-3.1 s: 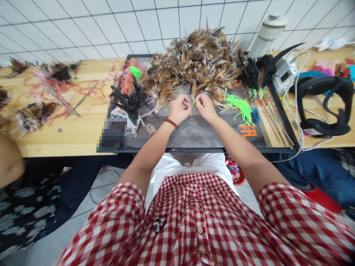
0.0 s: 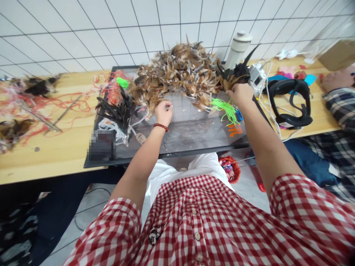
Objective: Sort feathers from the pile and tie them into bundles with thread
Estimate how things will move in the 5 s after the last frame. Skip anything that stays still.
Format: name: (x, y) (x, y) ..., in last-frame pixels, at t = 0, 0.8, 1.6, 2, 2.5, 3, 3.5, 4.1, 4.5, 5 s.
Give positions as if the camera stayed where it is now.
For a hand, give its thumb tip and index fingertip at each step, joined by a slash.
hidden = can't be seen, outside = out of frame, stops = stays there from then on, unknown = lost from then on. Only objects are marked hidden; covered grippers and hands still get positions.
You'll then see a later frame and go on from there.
small bunch of loose brown feathers: hidden hidden (167, 101) (197, 102) (188, 97) (188, 98) (184, 100) (189, 103) (182, 101) (187, 103)
left hand: (171, 106)/(172, 105) (181, 105)/(181, 107) (163, 98)/(162, 98) (166, 105)/(166, 101) (186, 103)/(187, 104) (180, 107)/(182, 109) (183, 105)/(183, 106) (189, 109)/(188, 111) (183, 107)/(184, 108) (188, 111)/(189, 114)
right hand: (226, 92)/(229, 92) (165, 103)/(167, 105) (171, 107)/(165, 103) (199, 106)/(199, 105) (189, 95)/(194, 101) (190, 94)/(196, 101) (185, 99)/(190, 104) (190, 90)/(193, 98) (189, 111)/(195, 112) (189, 111)/(193, 115)

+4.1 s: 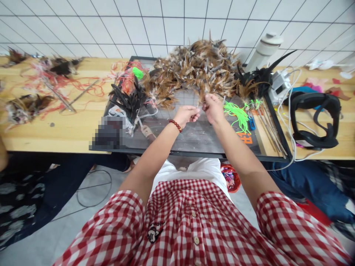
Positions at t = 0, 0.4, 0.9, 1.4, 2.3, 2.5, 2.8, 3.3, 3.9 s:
small bunch of loose brown feathers: (200, 103) (194, 100) (199, 102) (200, 103) (185, 95) (186, 95) (188, 96) (196, 100) (197, 100)
left hand: (200, 109)/(198, 111) (194, 106)/(194, 107) (198, 112)/(198, 114) (201, 112)/(199, 114) (190, 99)/(187, 102) (191, 99)/(187, 103) (193, 102)/(190, 105) (201, 105)/(193, 108) (200, 108)/(195, 110)
right hand: (205, 90)/(206, 98) (199, 111)/(205, 113) (199, 112)/(202, 116) (199, 109)/(202, 114) (208, 104)/(206, 104) (203, 108)/(203, 109) (202, 97)/(206, 102) (202, 93)/(206, 99) (202, 93)/(206, 99)

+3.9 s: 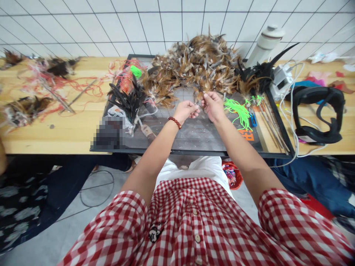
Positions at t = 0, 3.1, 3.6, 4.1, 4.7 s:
left hand: (200, 106)/(195, 108) (197, 101)/(193, 105) (197, 100)/(193, 104) (197, 97)/(193, 101) (198, 102)/(196, 105)

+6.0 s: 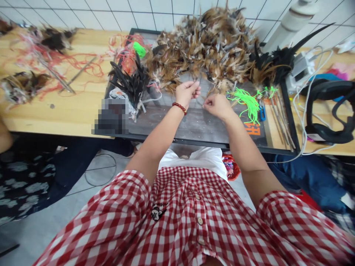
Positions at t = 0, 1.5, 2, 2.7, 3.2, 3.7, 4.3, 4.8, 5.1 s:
small bunch of loose brown feathers: (196, 77) (195, 76) (201, 81) (197, 77) (195, 75) (199, 80) (198, 80) (201, 83) (202, 82)
left hand: (202, 80)/(199, 84) (201, 80)/(197, 85) (208, 86)/(203, 91) (204, 82)/(200, 88) (203, 81)/(199, 87) (204, 89)/(201, 92) (204, 88)/(199, 91) (207, 88)/(203, 91) (208, 88)/(204, 92)
right hand: (202, 108)/(205, 108) (214, 97)/(213, 97) (204, 92)/(208, 96) (217, 89)/(215, 87) (211, 82)/(210, 87) (212, 82)/(212, 84) (209, 88)/(209, 92) unknown

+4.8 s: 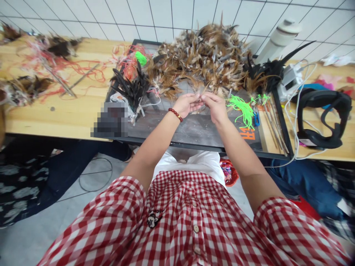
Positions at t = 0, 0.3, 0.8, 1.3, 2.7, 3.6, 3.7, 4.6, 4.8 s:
small bunch of loose brown feathers: (197, 89) (199, 89) (203, 92) (201, 87) (200, 92) (199, 89) (199, 90) (191, 82) (190, 80)
single light brown feather: hidden hidden hidden hidden hidden hidden hidden (212, 90) (203, 97)
left hand: (203, 94)/(200, 97) (204, 95)/(201, 98) (206, 100)/(202, 103) (204, 94)/(202, 98) (206, 99)/(201, 104) (203, 96)/(199, 101) (204, 97)/(200, 101) (196, 90)/(193, 95) (196, 88)/(193, 92)

